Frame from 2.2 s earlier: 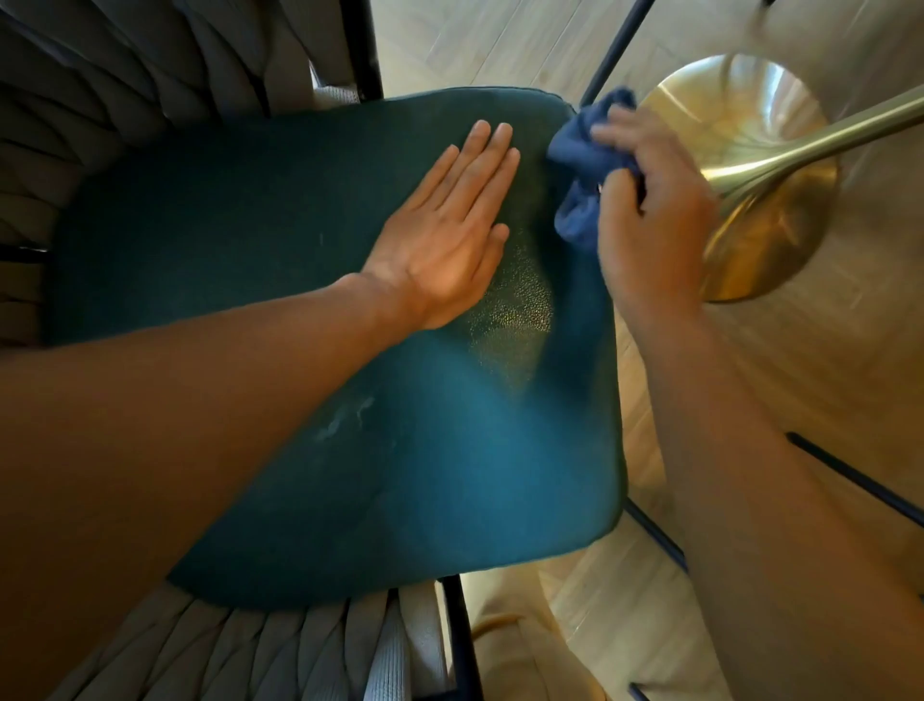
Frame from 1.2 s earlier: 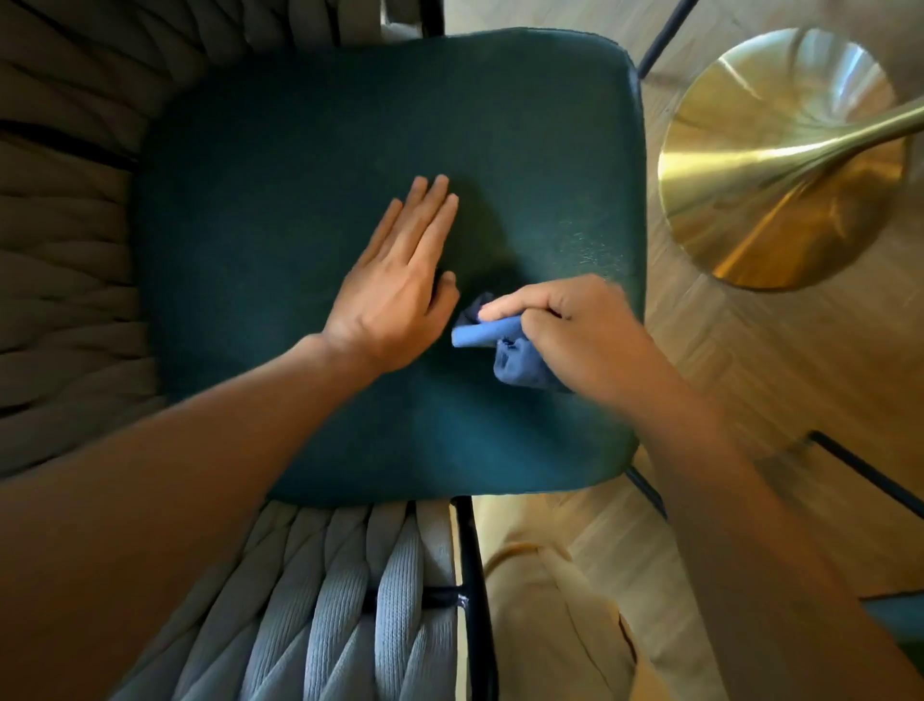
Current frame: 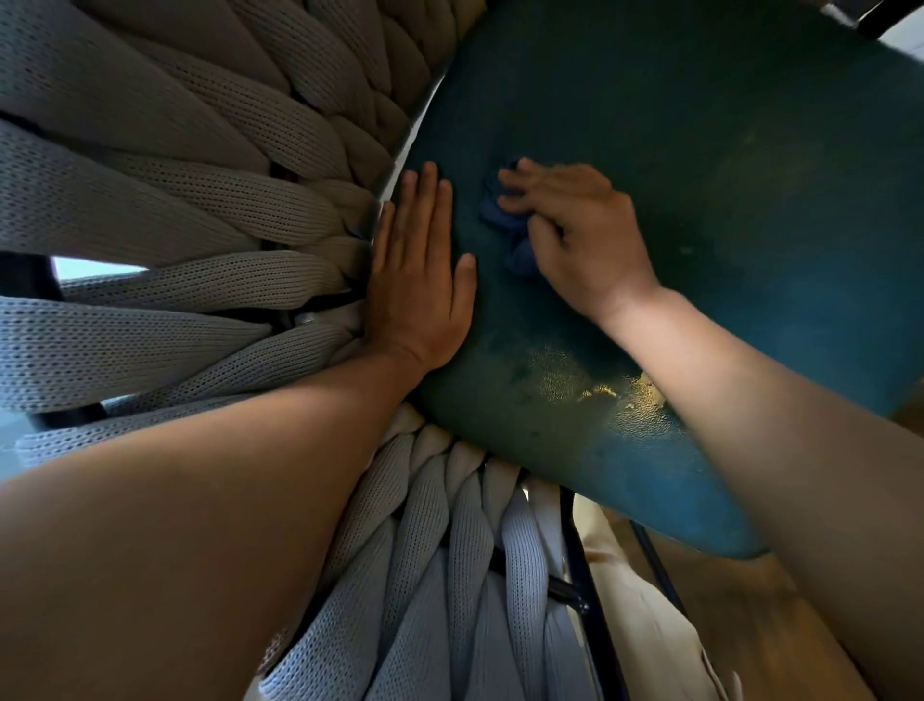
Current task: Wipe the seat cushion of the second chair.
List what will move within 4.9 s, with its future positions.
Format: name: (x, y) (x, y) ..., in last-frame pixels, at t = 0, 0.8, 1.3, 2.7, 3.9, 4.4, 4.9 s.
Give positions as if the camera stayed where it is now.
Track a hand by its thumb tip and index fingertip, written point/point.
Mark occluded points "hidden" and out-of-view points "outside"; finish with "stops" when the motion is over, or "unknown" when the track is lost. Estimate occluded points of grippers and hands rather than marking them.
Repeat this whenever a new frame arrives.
blue cleaning cloth: (511, 217) (668, 137) (574, 274) (619, 379) (841, 400) (823, 396) (705, 475)
left hand: (460, 249)/(433, 180) (523, 231)/(527, 150) (522, 235)/(531, 154) (630, 246)/(659, 166) (735, 313)/(791, 247) (776, 370)/(835, 316) (680, 330)/(727, 265)
right hand: (546, 215)/(512, 201) (659, 156)/(693, 94) (617, 271)/(583, 276) (674, 371)/(635, 350) (903, 432)/(881, 381) (853, 423)/(855, 378) (728, 467)/(713, 435)

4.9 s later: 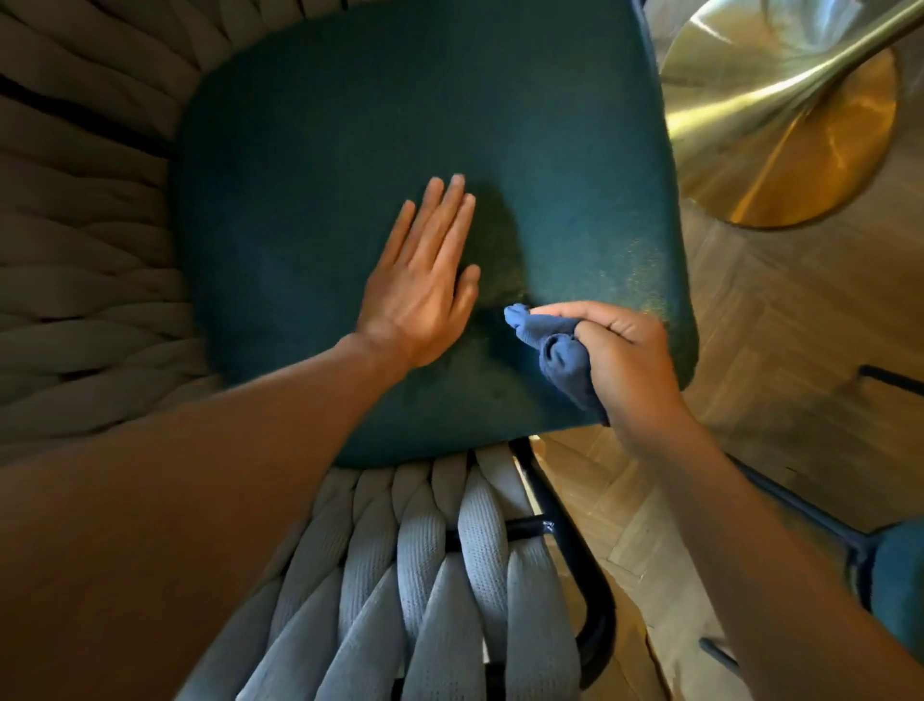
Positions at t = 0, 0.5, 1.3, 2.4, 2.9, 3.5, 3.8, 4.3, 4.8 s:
blue cleaning cloth: (559, 351) (320, 265) (454, 402) (577, 343) (561, 344) (664, 317) (620, 395) (691, 627) outside
left hand: (466, 262)/(457, 195) (304, 338)/(249, 305) (375, 341)/(347, 283) (490, 348)/(498, 285) (511, 343)/(521, 279) (587, 357)/(610, 293) (589, 363)/(608, 297) (577, 484)/(568, 414) outside
right hand: (574, 332)/(535, 318) (352, 282)/(319, 232) (478, 363)/(441, 378) (626, 340)/(584, 326) (600, 349)/(567, 340) (685, 346)/(672, 301) (642, 423)/(616, 395) (699, 569)/(687, 569) outside

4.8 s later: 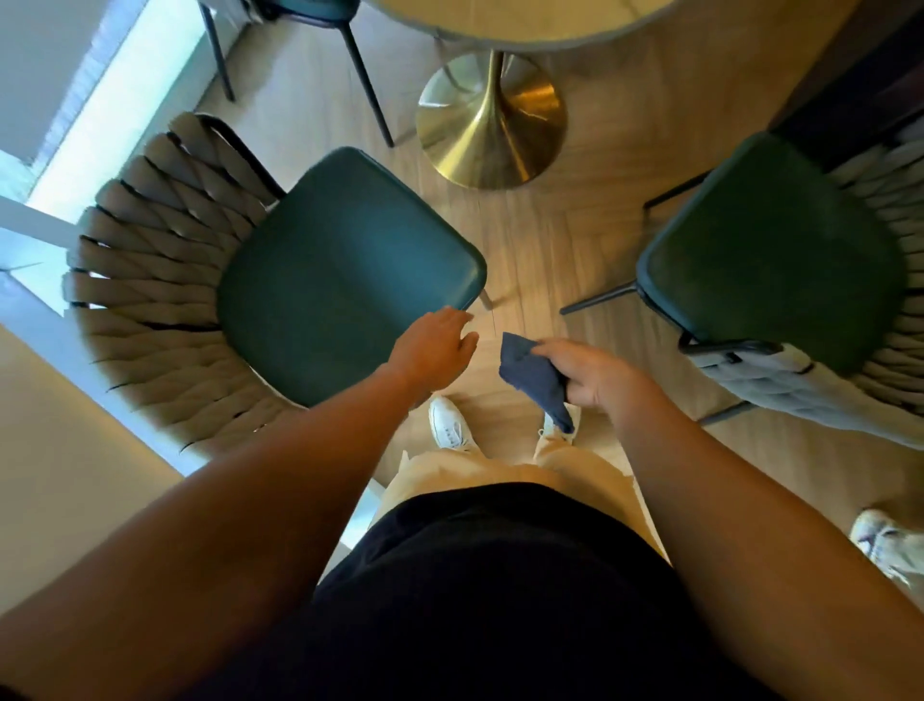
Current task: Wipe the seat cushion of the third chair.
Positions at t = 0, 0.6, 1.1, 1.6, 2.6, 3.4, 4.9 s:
blue cleaning cloth: (536, 377) (703, 401) (845, 381) (921, 325) outside outside outside
left hand: (475, 332)/(469, 318) (627, 372)/(604, 348) (767, 361)/(736, 334) (840, 312)/(799, 304) outside outside outside
right hand: (527, 355)/(515, 356) (694, 385)/(673, 374) (836, 359)/(812, 355) (914, 304)/(884, 304) outside outside outside

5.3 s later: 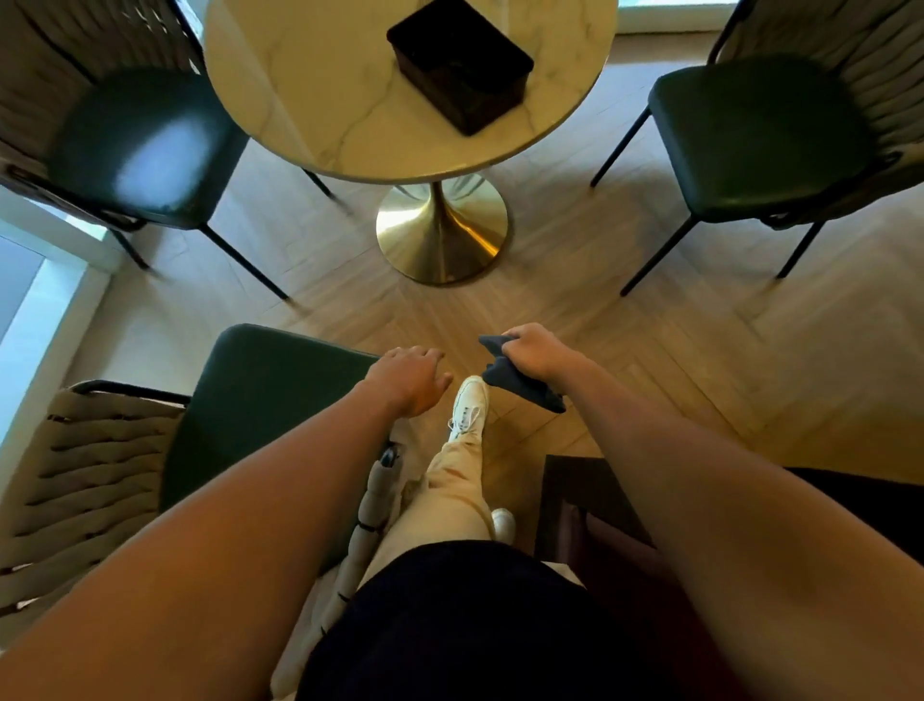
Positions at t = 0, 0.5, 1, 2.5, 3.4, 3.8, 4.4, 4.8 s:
blue cleaning cloth: (517, 376) (596, 261) (690, 219) (734, 58) (702, 77) (726, 101) (738, 60) (726, 98)
left hand: (455, 373)/(442, 350) (537, 234)/(531, 219) (643, 180)/(638, 172) (708, 69)/(700, 60) (690, 93)/(684, 75) (699, 82)/(691, 65) (721, 83)/(717, 64) (713, 83)/(716, 64)
right hand: (511, 354)/(495, 357) (601, 237)/(590, 241) (698, 194)/(686, 197) (742, 47)/(733, 47) (712, 84)/(701, 82) (740, 94)/(729, 99) (744, 65)/(746, 57) (739, 96)/(728, 96)

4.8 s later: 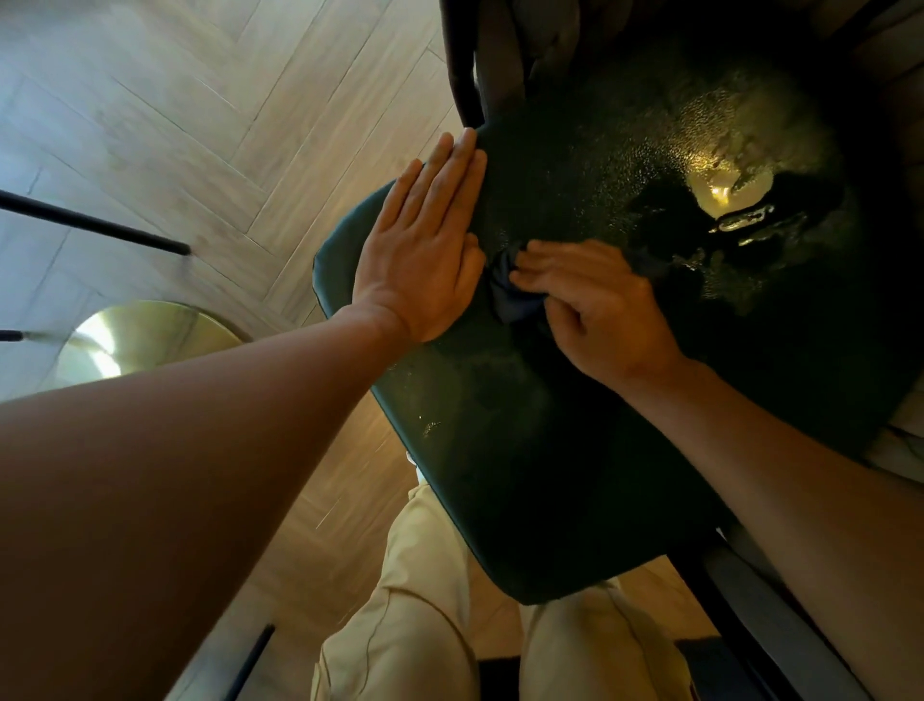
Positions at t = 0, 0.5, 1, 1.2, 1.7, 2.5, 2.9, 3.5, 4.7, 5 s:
blue cleaning cloth: (517, 286) (642, 75) (598, 132) (596, 205) (747, 113) (661, 214) (818, 124) (742, 198) (779, 288) (819, 278)
left hand: (475, 229)/(473, 147) (562, 161)/(555, 75) (553, 175)/(557, 86) (550, 176)/(556, 83) (618, 171)/(645, 63) (621, 167)/(653, 73) (704, 173)/(740, 84) (700, 156)/(734, 75) (773, 194)/(836, 128) (700, 233)/(745, 161)
right hand: (550, 281)/(522, 272) (708, 48)/(682, 8) (647, 132)/(611, 113) (642, 191)/(604, 188) (799, 119)/(766, 69) (711, 210)/(671, 203) (874, 123)/(834, 89) (794, 200)/(753, 182) (811, 285)/(787, 263) (850, 279)/(835, 235)

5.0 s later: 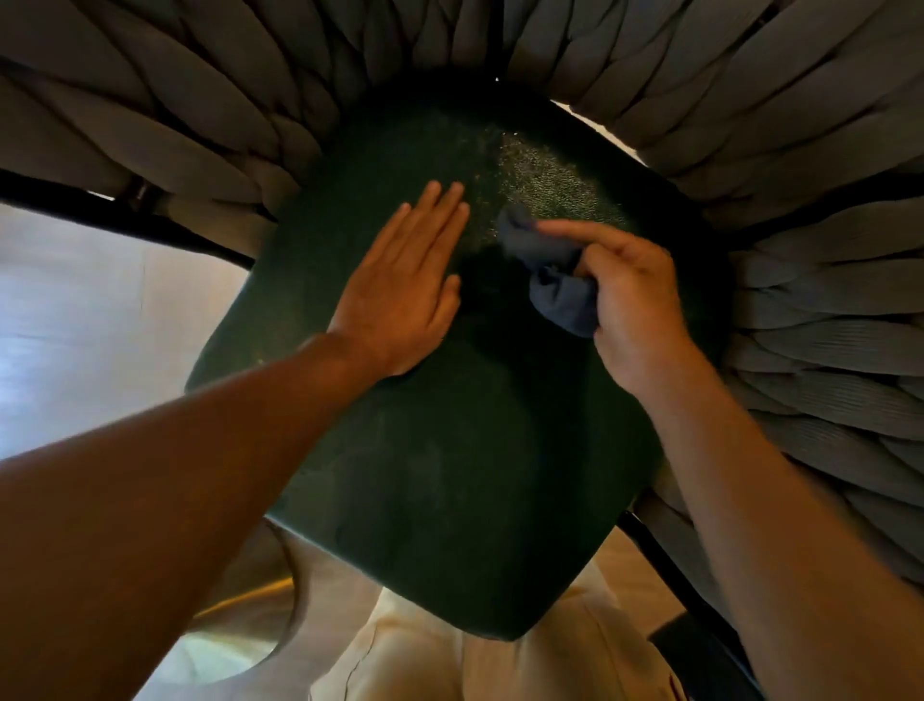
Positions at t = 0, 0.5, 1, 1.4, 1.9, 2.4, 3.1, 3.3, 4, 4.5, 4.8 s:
blue cleaning cloth: (552, 270) (462, 276) (469, 336) (397, 247) (422, 397) (328, 291) (411, 470) (309, 388) (342, 514) (233, 434) (277, 502)
left hand: (455, 273)/(457, 201) (428, 317)/(424, 247) (390, 354)/(366, 284) (373, 384)/(331, 329) (371, 392)/(329, 333) (354, 445)/(292, 402) (335, 477)/(275, 428) (314, 502)/(250, 460) (312, 529)/(257, 467) (314, 542)/(232, 497) (302, 561)/(225, 510)
right hand: (578, 258)/(537, 236) (498, 277)/(466, 255) (487, 310)/(439, 318) (419, 265)/(400, 216) (439, 370)/(412, 389) (351, 302)/(322, 261) (412, 438)/(390, 463) (333, 382)/(301, 367) (350, 489)/(336, 507) (253, 441)/(230, 417) (290, 491)/(275, 487)

